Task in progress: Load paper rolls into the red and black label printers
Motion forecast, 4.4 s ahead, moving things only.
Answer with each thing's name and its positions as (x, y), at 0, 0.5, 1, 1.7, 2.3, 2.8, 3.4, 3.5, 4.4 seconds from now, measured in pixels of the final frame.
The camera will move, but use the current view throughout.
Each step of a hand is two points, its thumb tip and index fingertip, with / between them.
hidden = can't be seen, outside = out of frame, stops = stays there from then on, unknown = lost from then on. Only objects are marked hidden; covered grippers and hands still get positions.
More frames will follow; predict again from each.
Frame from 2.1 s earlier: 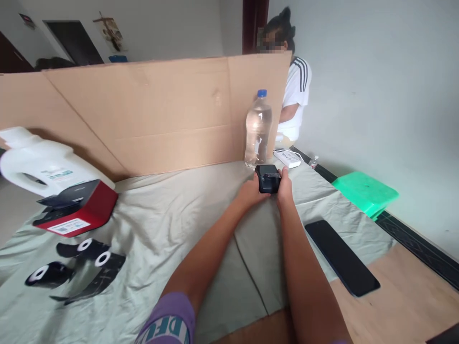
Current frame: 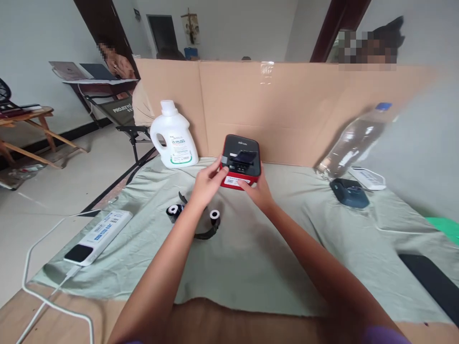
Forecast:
red label printer with black lid: (240, 162) (279, 199) (277, 200) (279, 202) (281, 203) (280, 207) (280, 206) (279, 205) hidden
left hand: (228, 169)/(227, 157) (271, 213)/(263, 192) (271, 218)/(258, 193) (257, 217)/(262, 199) (253, 204)/(260, 204) (253, 210)/(263, 201) stops
right hand: (238, 181)/(254, 157) (280, 216)/(292, 191) (279, 217)/(295, 192) (280, 217)/(293, 193) (281, 218)/(294, 192) (299, 197)/(295, 180) (276, 191)/(271, 191) (273, 196)/(270, 194) (221, 181)/(216, 177)

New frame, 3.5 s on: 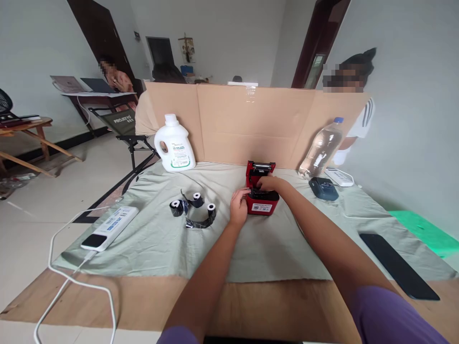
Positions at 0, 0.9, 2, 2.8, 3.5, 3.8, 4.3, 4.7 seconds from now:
black paper roll with white core: (197, 200) (197, 200) (199, 199) (235, 184) (260, 176) (261, 182) (260, 180) (256, 179)
right hand: (260, 191)/(258, 190) (216, 180)/(212, 177) (200, 201)/(196, 198) (233, 170)/(225, 175) (262, 177)/(261, 172) (262, 182)/(259, 177) (262, 181)/(258, 176) (256, 180)/(253, 175)

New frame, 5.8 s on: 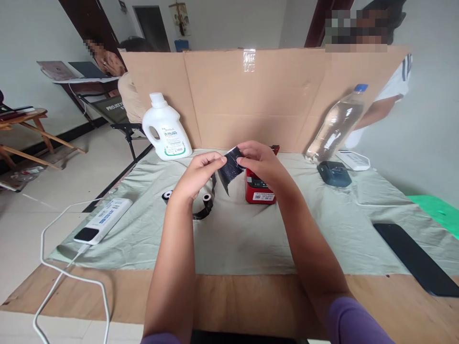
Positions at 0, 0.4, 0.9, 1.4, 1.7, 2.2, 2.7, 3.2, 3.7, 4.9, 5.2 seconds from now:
black paper roll with white core: (232, 161) (231, 160) (234, 155) (231, 157) (229, 158) (221, 160) (176, 167) (184, 179) stops
black paper roll with long crinkled tail: (208, 201) (208, 201) (208, 201) (208, 201) (208, 201) (208, 201) (208, 201) (208, 201) (209, 188) (264, 181) (263, 180)
left hand: (228, 158)/(225, 167) (228, 157)/(225, 160) (233, 157)/(231, 155) (234, 165)/(234, 151) (229, 164)/(225, 156) (229, 168)/(227, 160) (182, 172)/(175, 164) (190, 182)/(182, 175) (217, 190)/(212, 183) (264, 207)/(265, 202) (265, 207)/(265, 198)
right hand: (236, 160)/(234, 152) (236, 160)/(234, 152) (233, 158)/(236, 147) (231, 159)/(233, 149) (228, 160)/(231, 150) (226, 164)/(222, 152) (217, 187)/(216, 181) (225, 185)/(226, 181) (216, 177)/(212, 179) (265, 175)/(264, 171) (265, 173)/(265, 172)

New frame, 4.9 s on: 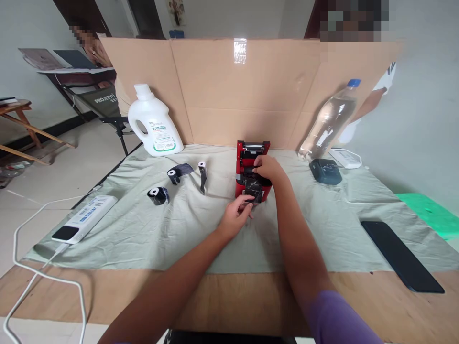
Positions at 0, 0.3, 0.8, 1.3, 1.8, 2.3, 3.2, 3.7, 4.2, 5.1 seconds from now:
red label printer with black lid: (252, 178) (252, 178) (253, 176) (252, 178) (253, 178) (252, 178) (253, 179) (247, 173) (155, 139) (160, 157)
left hand: (252, 205)/(253, 200) (252, 204)/(254, 196) (252, 207)/(255, 201) (250, 207)/(256, 206) (246, 205)/(248, 196) (241, 169)/(237, 165) (241, 172)/(239, 167) (235, 169)/(241, 169) (132, 134)/(139, 130) (137, 150)/(136, 145)
right hand: (256, 172)/(255, 168) (256, 170)/(255, 169) (266, 148)/(266, 143) (267, 173)/(266, 162) (267, 175)/(268, 161) (267, 174)/(267, 162) (269, 175)/(268, 167) (250, 189)/(259, 169) unknown

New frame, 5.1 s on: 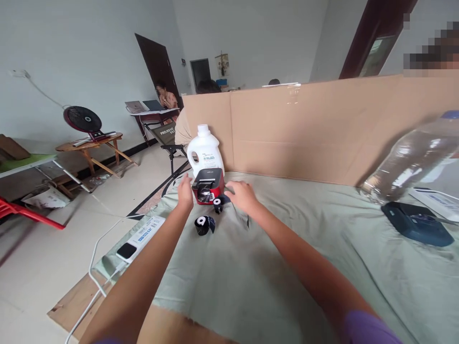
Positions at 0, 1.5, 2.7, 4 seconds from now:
small black label printer: (417, 224) (308, 227) (312, 239) (306, 235)
left hand: (192, 179)/(191, 174) outside/(355, 317) (309, 262)/(313, 257) (287, 227)/(281, 220)
right hand: (228, 193)/(227, 190) (301, 236)/(324, 226) (353, 233)/(345, 226) (334, 232)/(323, 223)

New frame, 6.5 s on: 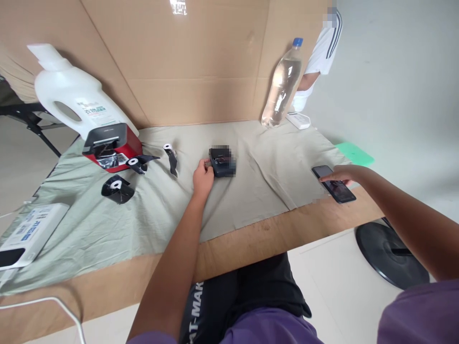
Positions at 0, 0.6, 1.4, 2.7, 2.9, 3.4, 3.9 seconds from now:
small black label printer: (222, 161) (222, 160) (221, 159) (222, 159) (222, 160) (217, 146) hidden
small black paper roll: hidden hidden hidden (223, 154) (222, 141) (190, 153) (192, 158)
right hand: (313, 169)/(327, 171) (258, 151)/(260, 144) (227, 149)/(218, 143) (224, 158)/(221, 156) (222, 146)/(220, 140) (182, 150)/(181, 145) (167, 149)/(167, 147)

